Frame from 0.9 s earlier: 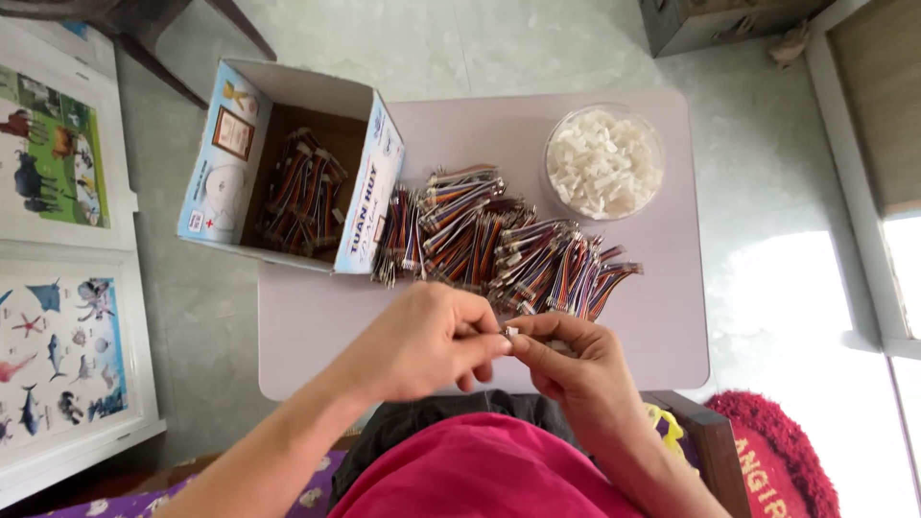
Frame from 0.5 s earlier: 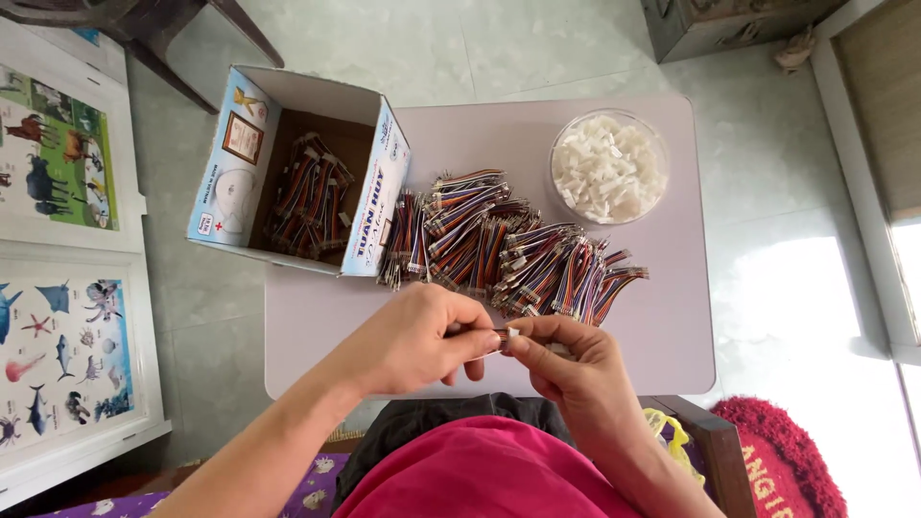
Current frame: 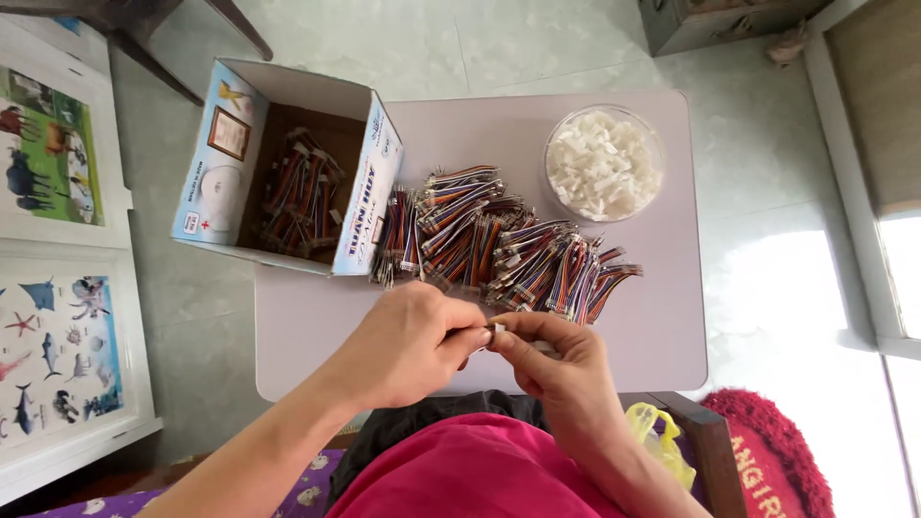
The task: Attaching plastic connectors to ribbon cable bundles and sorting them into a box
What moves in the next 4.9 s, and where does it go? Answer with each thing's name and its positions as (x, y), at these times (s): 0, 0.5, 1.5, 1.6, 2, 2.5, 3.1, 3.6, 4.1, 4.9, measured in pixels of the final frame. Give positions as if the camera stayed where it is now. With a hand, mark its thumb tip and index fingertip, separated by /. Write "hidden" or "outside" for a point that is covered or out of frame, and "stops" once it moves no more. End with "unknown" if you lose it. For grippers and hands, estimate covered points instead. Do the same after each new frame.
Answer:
multicolored ribbon cable: (475, 329) (487, 307) hidden hidden hidden hidden hidden hidden hidden hidden
multicolored ribbon cable: hidden hidden hidden hidden (479, 280) (469, 276) (478, 364) (493, 324) (504, 369) (499, 364)
small white plastic connector: (498, 329) (508, 311) hidden hidden hidden hidden hidden hidden hidden hidden
handful of white plastic connectors: hidden hidden (584, 324) (580, 326) hidden hidden hidden (550, 325) hidden hidden
left hand: (484, 333)/(450, 357) (475, 310)/(468, 324) (473, 298)/(468, 289) (470, 308)/(463, 290) (472, 293)/(461, 287) (494, 305)/(506, 302) (521, 326)/(530, 344) (500, 335)/(508, 351) (519, 375)/(517, 393) (506, 375)/(502, 393)
right hand: (495, 336)/(489, 334) (512, 317)/(503, 310) (575, 281)/(555, 280) (569, 283)/(551, 284) (525, 294)/(510, 289) (490, 318)/(482, 316) (512, 297)/(497, 313) (552, 318)/(522, 296) (523, 335)/(503, 326) (535, 360)/(511, 341)

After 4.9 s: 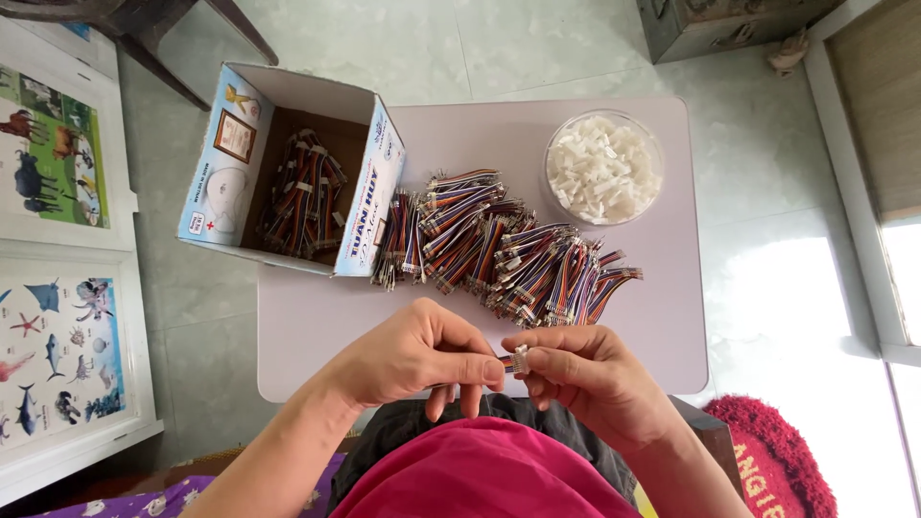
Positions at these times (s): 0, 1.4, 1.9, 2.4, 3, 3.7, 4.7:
multicolored ribbon cable: (497, 363) (492, 351) (478, 338) (288, 165) hidden hidden hidden
multicolored ribbon cable: hidden hidden hidden hidden (485, 265) (483, 316) (487, 283)
small white plastic connector: (521, 357) (517, 349) (505, 338) (305, 149) hidden hidden hidden
left hand: (503, 374)/(500, 392) (504, 365)/(503, 383) (495, 344)/(460, 371) (302, 180)/(285, 141) (476, 283)/(476, 298) (462, 255)/(482, 269) (507, 315)/(522, 310)
right hand: (533, 361)/(509, 342) (517, 358)/(510, 350) (504, 348)/(498, 338) (578, 288)/(563, 275) (520, 304)/(506, 295) (504, 352)/(496, 365) (512, 351)/(505, 375)

